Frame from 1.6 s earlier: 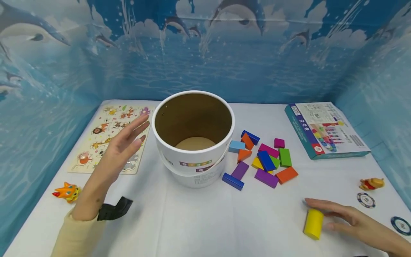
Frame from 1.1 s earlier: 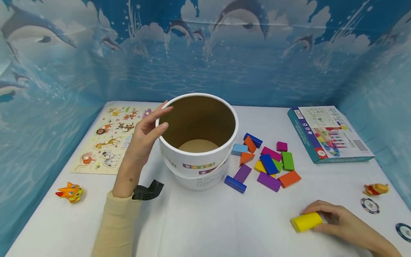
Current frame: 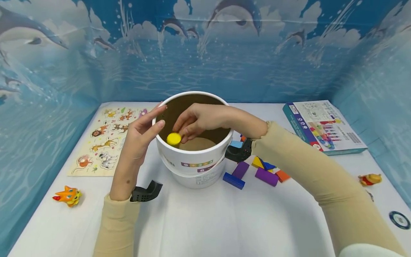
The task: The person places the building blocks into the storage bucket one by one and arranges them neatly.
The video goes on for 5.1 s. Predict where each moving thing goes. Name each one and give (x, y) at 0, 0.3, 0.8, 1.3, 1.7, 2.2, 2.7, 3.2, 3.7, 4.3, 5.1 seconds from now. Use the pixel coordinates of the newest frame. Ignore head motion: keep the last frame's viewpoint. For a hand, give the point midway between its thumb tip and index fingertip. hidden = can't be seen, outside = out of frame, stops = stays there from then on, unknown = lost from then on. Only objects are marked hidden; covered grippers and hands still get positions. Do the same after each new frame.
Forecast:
yellow cylinder block: (175, 140) hidden hidden hidden (199, 149) hidden hidden hidden hidden hidden hidden
dark blue rectangular block: (234, 181) (234, 181) (234, 181) (235, 179) (238, 112) (176, 129) hidden hidden hidden hidden hidden
purple rectangular block: (267, 177) (267, 177) (267, 177) (267, 177) (267, 177) (267, 177) (267, 177) (267, 177) (263, 173) (252, 124) (178, 118)
right hand: (185, 132) (196, 119) (261, 168) (249, 181) (254, 113) (192, 122) (223, 105) (287, 166) (275, 176) (270, 126) (191, 112)

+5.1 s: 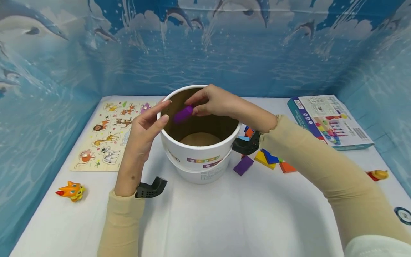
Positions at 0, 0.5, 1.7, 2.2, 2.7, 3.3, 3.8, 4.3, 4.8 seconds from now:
purple rectangular block: (184, 114) (213, 143) hidden hidden hidden hidden hidden hidden hidden
dark blue rectangular block: (270, 156) (270, 156) (273, 131) (207, 103) (203, 141) (189, 141) stops
orange rectangular block: (288, 168) (288, 168) (288, 168) (288, 168) (288, 168) (288, 168) (288, 168) (290, 168) (288, 132)
right hand: (196, 107) (264, 102) (281, 128) (218, 93) (201, 131) (255, 100) (308, 156) (299, 171) (294, 129)

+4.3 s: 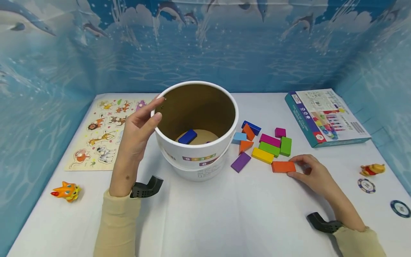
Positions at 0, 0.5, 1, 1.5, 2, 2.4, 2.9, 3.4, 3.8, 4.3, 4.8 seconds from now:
orange rectangular block: (284, 167) (275, 133) (196, 108) hidden hidden hidden hidden hidden hidden hidden hidden
green rectangular block: (286, 146) (286, 146) (286, 146) (286, 146) (286, 146) (286, 153) (285, 154) (279, 121) (189, 106) (175, 123) hidden
right hand: (296, 167) (291, 125) (201, 96) (192, 132) (262, 112) (291, 147) (290, 151) (289, 114) (201, 97) (189, 110) (241, 90)

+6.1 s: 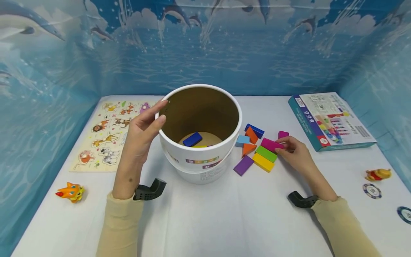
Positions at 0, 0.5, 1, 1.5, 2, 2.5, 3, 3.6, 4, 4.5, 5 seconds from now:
magenta rectangular block: (272, 146) (260, 95) (200, 125) hidden hidden hidden hidden hidden hidden hidden hidden
dark blue rectangular block: (255, 131) (255, 131) (255, 131) (255, 131) (255, 131) (255, 130) (263, 119) (199, 97) (191, 137) (187, 140) (187, 140)
right hand: (283, 144) (273, 89) (198, 113) (197, 121) (263, 94) (266, 131) (275, 117) (212, 85) (194, 127) (199, 102) (267, 119)

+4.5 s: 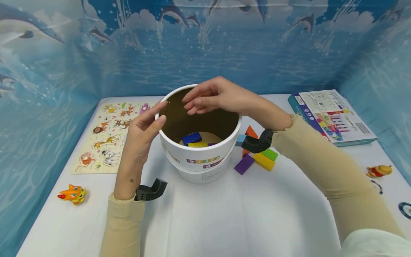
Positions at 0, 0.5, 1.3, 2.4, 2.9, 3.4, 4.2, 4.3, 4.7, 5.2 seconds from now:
orange triangular block: (251, 133) (251, 133) (250, 128) (195, 112) (201, 140) hidden hidden hidden hidden hidden
light blue rectangular block: (240, 140) (240, 140) (240, 140) (240, 140) (240, 140) (240, 140) (240, 142) (239, 141) (242, 130) (243, 72)
right hand: (198, 102) (266, 118) (257, 126) (200, 104) (198, 112) (261, 100) (245, 140) (244, 139) (250, 129) (254, 69)

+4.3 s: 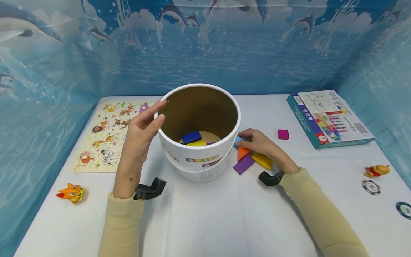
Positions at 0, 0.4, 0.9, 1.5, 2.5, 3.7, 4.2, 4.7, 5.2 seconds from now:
light blue rectangular block: (238, 141) (241, 129) (242, 72) (187, 119) (184, 140) stops
small magenta square block: (283, 134) (283, 134) (283, 134) hidden (282, 132) (230, 87) (194, 101) (196, 134) (196, 134)
right hand: (244, 139) (249, 129) (253, 69) (194, 108) (289, 122) (233, 86) (197, 100) (195, 103) (267, 115)

